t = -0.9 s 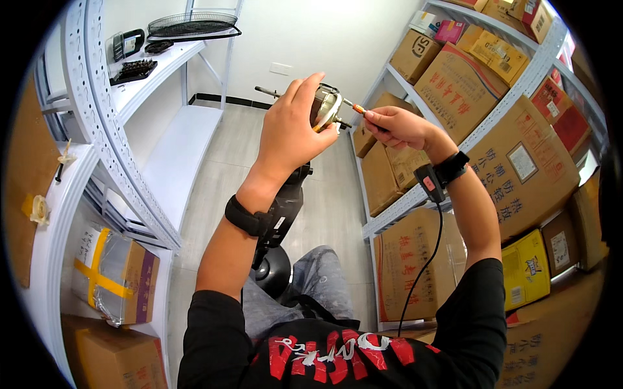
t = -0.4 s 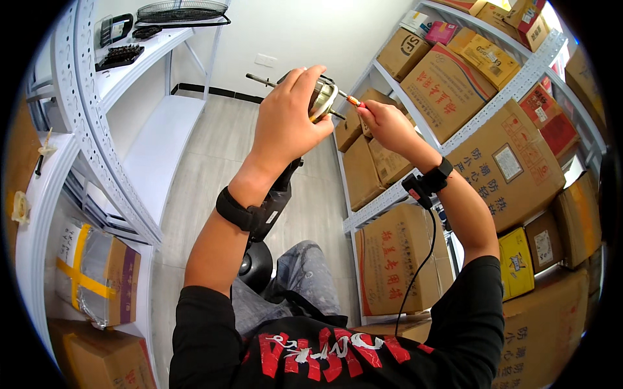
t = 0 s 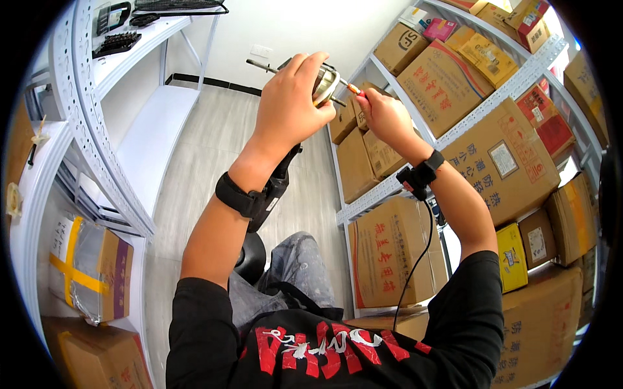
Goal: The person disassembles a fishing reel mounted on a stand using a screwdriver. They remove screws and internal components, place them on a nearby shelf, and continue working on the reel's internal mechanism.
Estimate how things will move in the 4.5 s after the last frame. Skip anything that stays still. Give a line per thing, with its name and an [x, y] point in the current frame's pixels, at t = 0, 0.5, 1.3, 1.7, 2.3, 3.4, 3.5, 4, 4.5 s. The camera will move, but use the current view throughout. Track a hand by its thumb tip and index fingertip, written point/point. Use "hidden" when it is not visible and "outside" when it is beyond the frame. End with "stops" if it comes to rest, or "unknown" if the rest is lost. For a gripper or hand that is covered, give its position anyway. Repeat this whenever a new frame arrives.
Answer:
red and black screwdriver: [358, 92] [355, 89] [358, 106] [358, 104] [360, 106] [363, 102] [366, 103] [367, 124] [357, 130]
round metal motor (reel) with shaft: [318, 84] [318, 80] [309, 91] [309, 91] [307, 92] [310, 88] [310, 90] [322, 92] [322, 97]
left hand: [324, 96]/[327, 57] [327, 94]/[325, 57] [297, 99]/[302, 56] [297, 99]/[301, 54] [296, 101]/[300, 56] [303, 102]/[304, 57] [303, 105]/[305, 60] [321, 118]/[328, 71] [320, 121]/[326, 79]
right hand: [355, 98]/[369, 105] [351, 95]/[369, 101] [361, 108]/[361, 127] [363, 114]/[370, 120] [365, 121]/[373, 124] [372, 117]/[382, 112] [372, 116]/[386, 109] [373, 134]/[381, 125] [360, 133]/[366, 135]

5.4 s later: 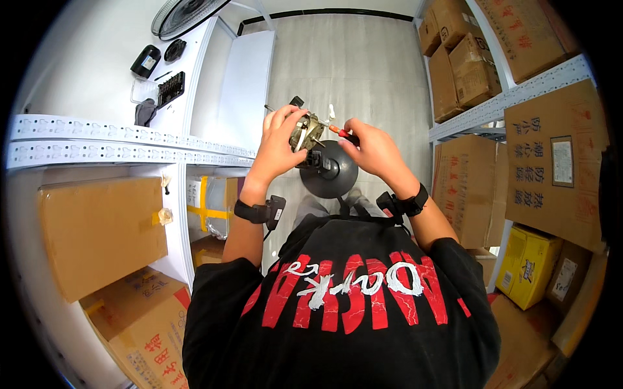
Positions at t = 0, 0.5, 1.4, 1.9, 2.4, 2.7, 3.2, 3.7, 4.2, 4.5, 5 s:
red and black screwdriver: [342, 133] [343, 124] stops
right hand: [344, 140]/[352, 136] [351, 131]/[352, 126] [353, 133]/[352, 127] [352, 129]/[353, 126] [355, 129]/[354, 125] [353, 129]/[351, 126] [353, 126]/[354, 121] [354, 125]/[355, 121] [351, 130]/[358, 131] [348, 131]/[356, 127] [348, 131]/[355, 123]

